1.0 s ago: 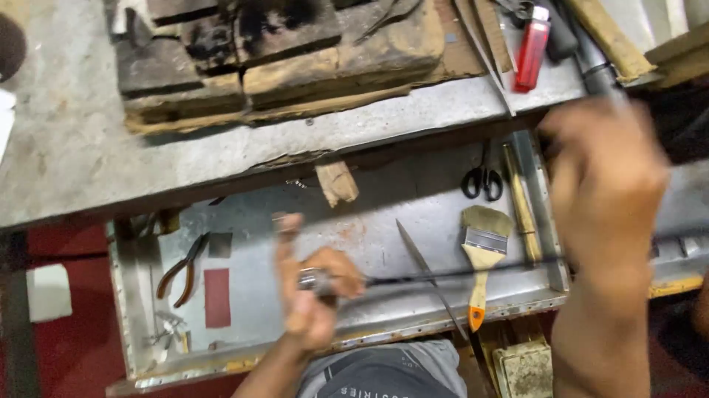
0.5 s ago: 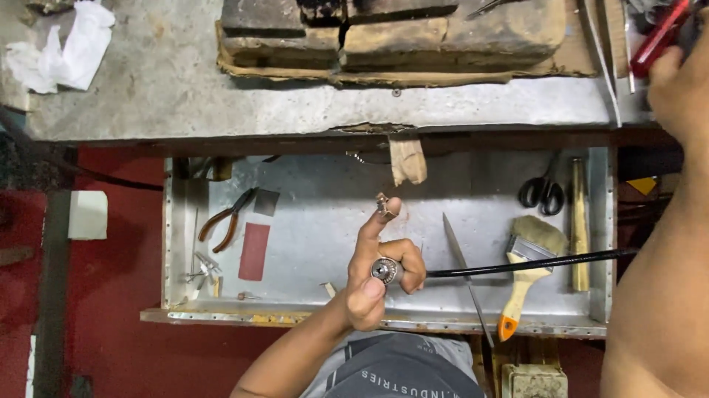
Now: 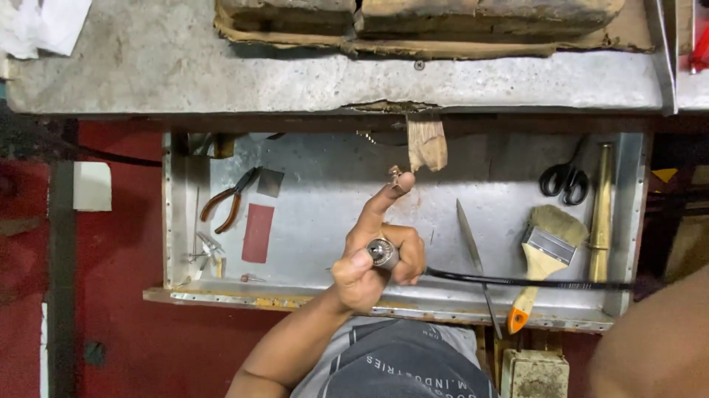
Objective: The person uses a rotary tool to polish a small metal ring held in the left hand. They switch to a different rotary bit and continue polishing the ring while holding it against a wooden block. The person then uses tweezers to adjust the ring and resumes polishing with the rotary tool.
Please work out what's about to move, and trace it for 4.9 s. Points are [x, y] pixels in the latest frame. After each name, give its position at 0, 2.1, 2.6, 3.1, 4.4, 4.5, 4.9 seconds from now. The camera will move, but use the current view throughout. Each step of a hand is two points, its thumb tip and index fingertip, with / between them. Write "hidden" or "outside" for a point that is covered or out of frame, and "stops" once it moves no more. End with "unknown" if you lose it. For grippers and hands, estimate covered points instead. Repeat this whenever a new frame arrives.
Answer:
silver rotary tool handpiece with black cable: [383, 254] [449, 286] [422, 287] [412, 283] stops
small metal ring: [395, 178] [500, 223] [469, 224] [453, 224] [446, 230] stops
left hand: [369, 258]/[410, 178] [453, 290]/[474, 227] [439, 302]/[447, 229] [426, 293]/[449, 226] [427, 297]/[445, 229] stops

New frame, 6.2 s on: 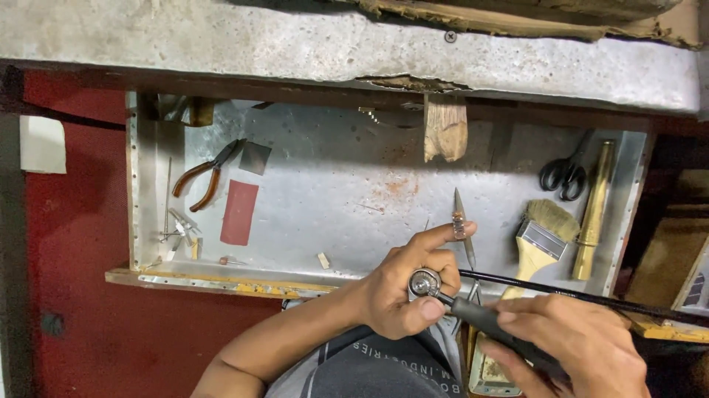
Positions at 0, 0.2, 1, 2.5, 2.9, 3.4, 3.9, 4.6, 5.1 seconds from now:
silver rotary tool handpiece with black cable: [425, 283] [425, 282] [435, 284] [478, 236] [474, 230] [470, 231] [466, 233] [484, 256] [483, 254]
small metal ring: [459, 226] [456, 224] [463, 224] [453, 119] stops
black-handled chuck key: [498, 328] [494, 328] [501, 316] [520, 268] [515, 255] [513, 258] [510, 258] [531, 284] [535, 282]
left hand: [444, 300]/[464, 225] [441, 298]/[462, 224] [449, 307]/[472, 227] [284, 193]/[269, 189] [192, 265]/[189, 260] [207, 261]/[188, 250] [210, 260]/[187, 243] [274, 247]/[267, 227] [470, 255]/[463, 249]
right hand: [479, 345]/[505, 321] [483, 349]/[508, 330] [495, 327]/[519, 283] [485, 260]/[513, 258] [481, 255]/[517, 263] [478, 257]/[514, 257] [476, 255]/[510, 253] [483, 272]/[514, 273] [486, 270]/[517, 275]

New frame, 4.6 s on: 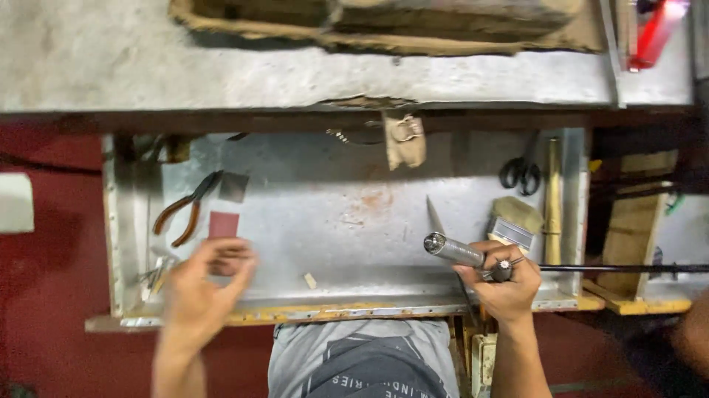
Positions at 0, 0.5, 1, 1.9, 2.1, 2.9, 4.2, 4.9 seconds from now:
silver rotary tool handpiece with black cable: [456, 251] [455, 249] [450, 246] [447, 249] [439, 243] [445, 225] [450, 203] [471, 214]
black-handled chuck key: [502, 271] [504, 267] [499, 262] [498, 264] [489, 263] [553, 241] [486, 228] [515, 243]
thin metal rotary bit: hidden hidden hidden hidden hidden hidden [412, 213] [416, 232]
left hand: [257, 266]/[248, 248] [433, 241]/[427, 237] [426, 232]/[422, 227] [415, 235]/[411, 230] [407, 215]/[399, 219] [454, 275]/[456, 267] [427, 243]/[424, 243] [426, 236]/[412, 235]
right hand: [458, 266]/[485, 263] [460, 263]/[488, 264] [455, 260]/[483, 257] [453, 262]/[479, 258] [446, 258]/[475, 253] [531, 257]/[540, 219] [486, 248]/[486, 215] [504, 272]/[512, 202]

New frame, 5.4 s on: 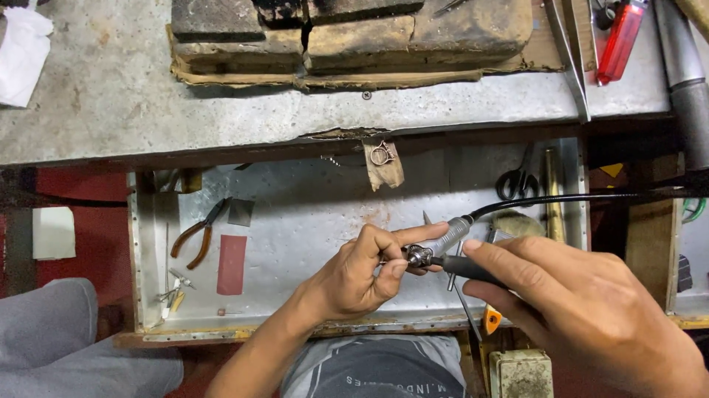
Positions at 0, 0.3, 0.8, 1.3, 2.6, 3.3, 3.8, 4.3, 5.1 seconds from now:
silver rotary tool handpiece with black cable: [445, 238] [443, 239] [441, 231] [440, 234] [446, 234] [443, 235] [441, 235] [474, 292] [449, 313]
black-handled chuck key: [470, 269] [467, 266] [460, 265] [452, 268] [457, 273] [459, 276] [451, 272] [517, 294] [489, 329]
left hand: [402, 265]/[391, 263] [401, 262]/[390, 262] [425, 289]/[412, 247] [400, 268]/[398, 261] [404, 269]/[401, 259] [404, 272]/[400, 263] [410, 276]/[402, 260] [474, 307]/[488, 276] [444, 322]/[472, 297]
right hand: [476, 291]/[469, 241] [474, 289]/[470, 237] [467, 289]/[469, 246] [475, 295]/[466, 259] [468, 303]/[476, 274] [476, 306]/[474, 273] [476, 302]/[463, 264] [521, 284]/[512, 253] [516, 334]/[509, 307]

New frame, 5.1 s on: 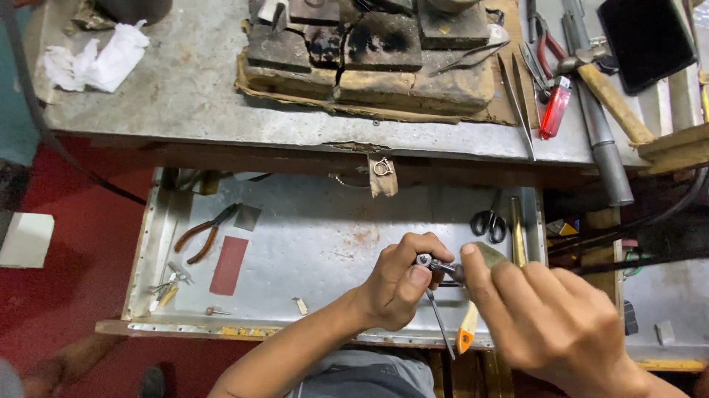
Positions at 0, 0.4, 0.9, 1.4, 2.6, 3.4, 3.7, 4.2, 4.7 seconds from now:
silver rotary tool handpiece with black cable: [428, 265] [440, 287] [368, 230] [358, 235] [511, 226] [500, 231] [555, 201] [609, 11] [547, 8]
small metal ring: [382, 168] [382, 168] [382, 168] [382, 168] [388, 168] [364, 193] [366, 194] [368, 195] [377, 189]
black-handled chuck key: [456, 272] [472, 298] hidden hidden hidden [480, 246] stops
thin metal rotary bit: hidden hidden hidden [314, 186] [475, 195] [455, 231] hidden hidden hidden
left hand: [424, 268]/[445, 256] [439, 285]/[453, 270] [365, 223]/[385, 210] [343, 214]/[362, 201] [394, 169]/[391, 163] [374, 189]/[370, 175] [376, 189]/[375, 175] [379, 193]/[377, 178] [378, 188]/[374, 173]
right hand: [473, 262]/[469, 244] [460, 297]/[469, 272] unknown

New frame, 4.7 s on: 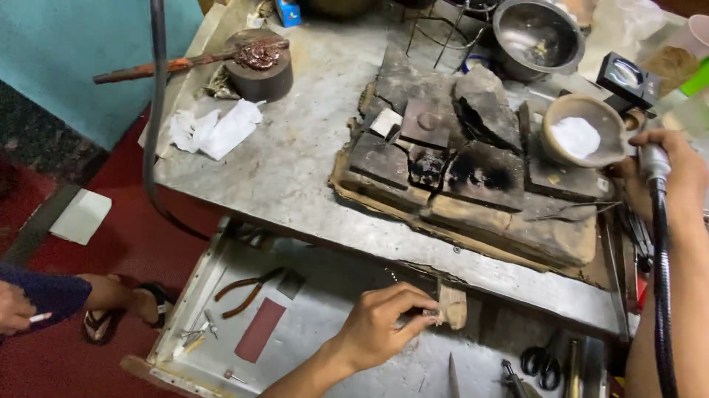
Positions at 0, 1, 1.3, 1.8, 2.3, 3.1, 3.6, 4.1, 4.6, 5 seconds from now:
silver rotary tool handpiece with black cable: [654, 164] [706, 333] outside hidden hidden [658, 322] [652, 317] outside [510, 374] [495, 369]
thin metal rotary bit: hidden hidden hidden hidden hidden hidden hidden [520, 360] [460, 316] [451, 310]
right hand: [623, 168]/[637, 143] [642, 287]/[683, 263] [694, 331]/[650, 313] outside/[696, 312] unknown

